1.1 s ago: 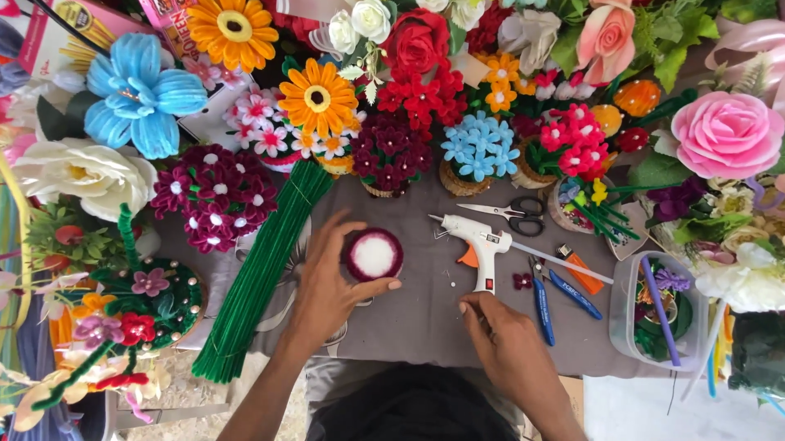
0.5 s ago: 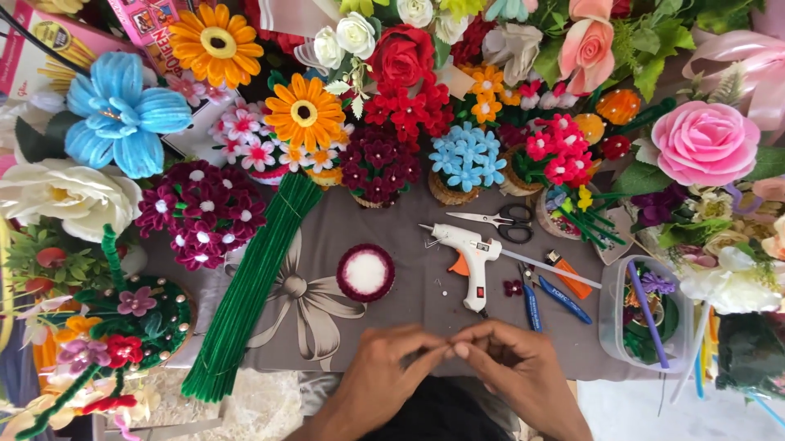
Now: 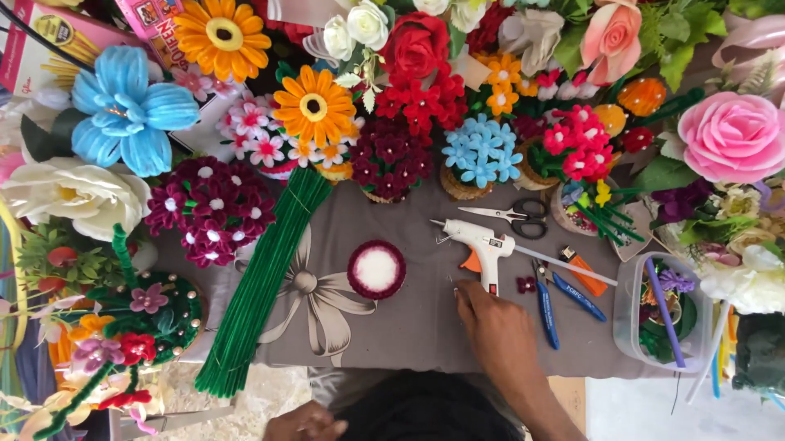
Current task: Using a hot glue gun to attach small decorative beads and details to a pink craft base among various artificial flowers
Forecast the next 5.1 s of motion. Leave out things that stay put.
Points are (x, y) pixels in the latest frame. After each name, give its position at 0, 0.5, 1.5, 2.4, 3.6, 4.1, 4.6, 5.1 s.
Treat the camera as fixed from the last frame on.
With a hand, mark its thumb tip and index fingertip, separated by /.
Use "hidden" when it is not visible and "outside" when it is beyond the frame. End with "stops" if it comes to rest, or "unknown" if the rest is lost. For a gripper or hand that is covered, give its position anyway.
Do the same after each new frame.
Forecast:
white hot glue gun: (483, 246) (483, 246) (483, 246) (484, 245) (569, 292) (565, 295) (559, 280) (553, 240)
small white pearl bead: (455, 290) (457, 307) (461, 363) (430, 295) (441, 253) (462, 238) (476, 212) (468, 180)
thin wooden toothpick: hidden hidden (419, 380) hidden (415, 299) (435, 282) (448, 257) (442, 221)
right hand: (460, 301)/(464, 291) (457, 305)/(461, 299) (466, 360)/(460, 357) (475, 287)/(502, 290) (544, 326)/(559, 284) (550, 309)/(543, 274) (556, 286)/(566, 254) (545, 244)/(523, 262)

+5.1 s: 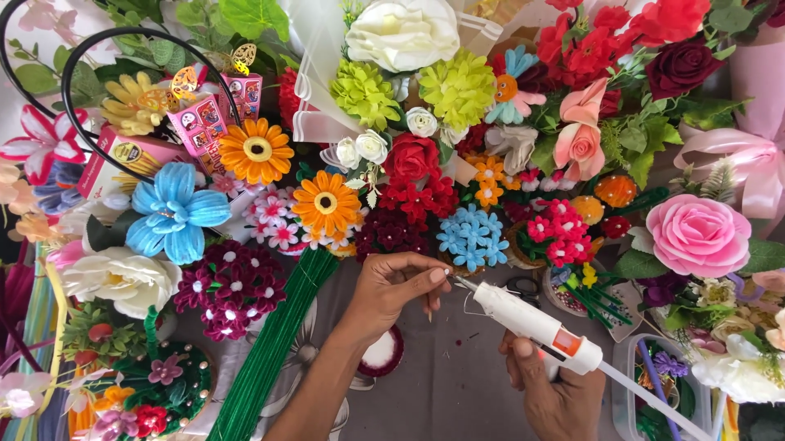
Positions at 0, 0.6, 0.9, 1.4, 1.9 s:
white hot glue gun: (535, 327) (527, 318) stops
right hand: (522, 335)/(506, 348) (514, 327)/(503, 346) stops

